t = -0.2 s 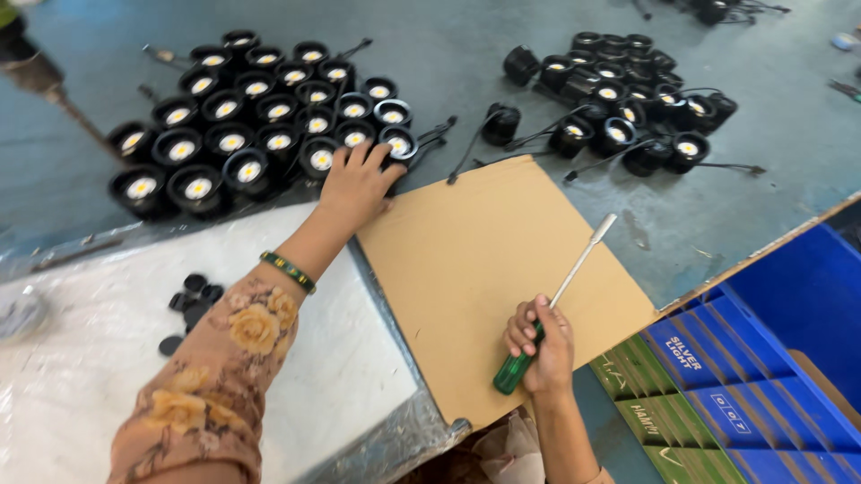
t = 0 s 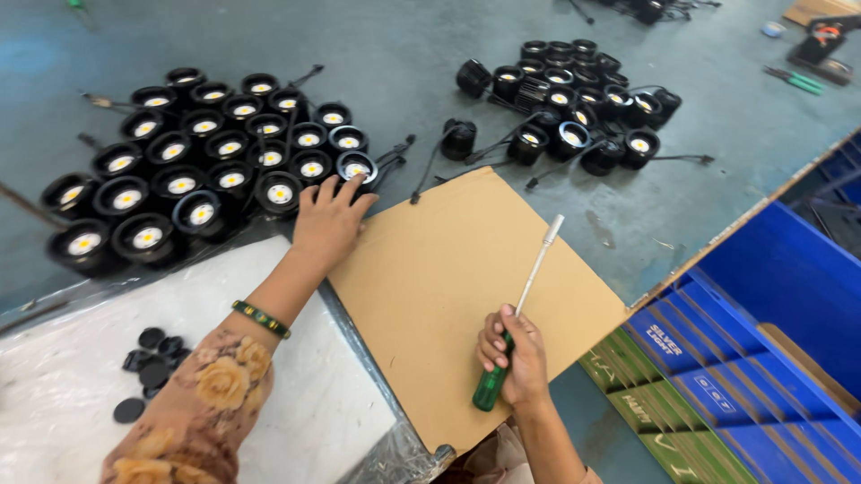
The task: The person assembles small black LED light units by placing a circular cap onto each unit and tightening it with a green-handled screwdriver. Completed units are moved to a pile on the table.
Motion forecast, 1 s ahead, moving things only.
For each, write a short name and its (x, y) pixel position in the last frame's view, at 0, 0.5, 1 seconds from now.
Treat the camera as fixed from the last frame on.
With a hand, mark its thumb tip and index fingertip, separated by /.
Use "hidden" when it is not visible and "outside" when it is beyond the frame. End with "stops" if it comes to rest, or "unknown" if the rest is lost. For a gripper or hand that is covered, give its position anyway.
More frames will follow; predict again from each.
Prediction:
black LED light unit: (338, 206) (314, 184) (318, 180)
black LED light unit: (357, 172) (351, 159) (351, 153)
left hand: (360, 228)/(373, 198) (327, 202)/(355, 182) (401, 277)/(413, 244)

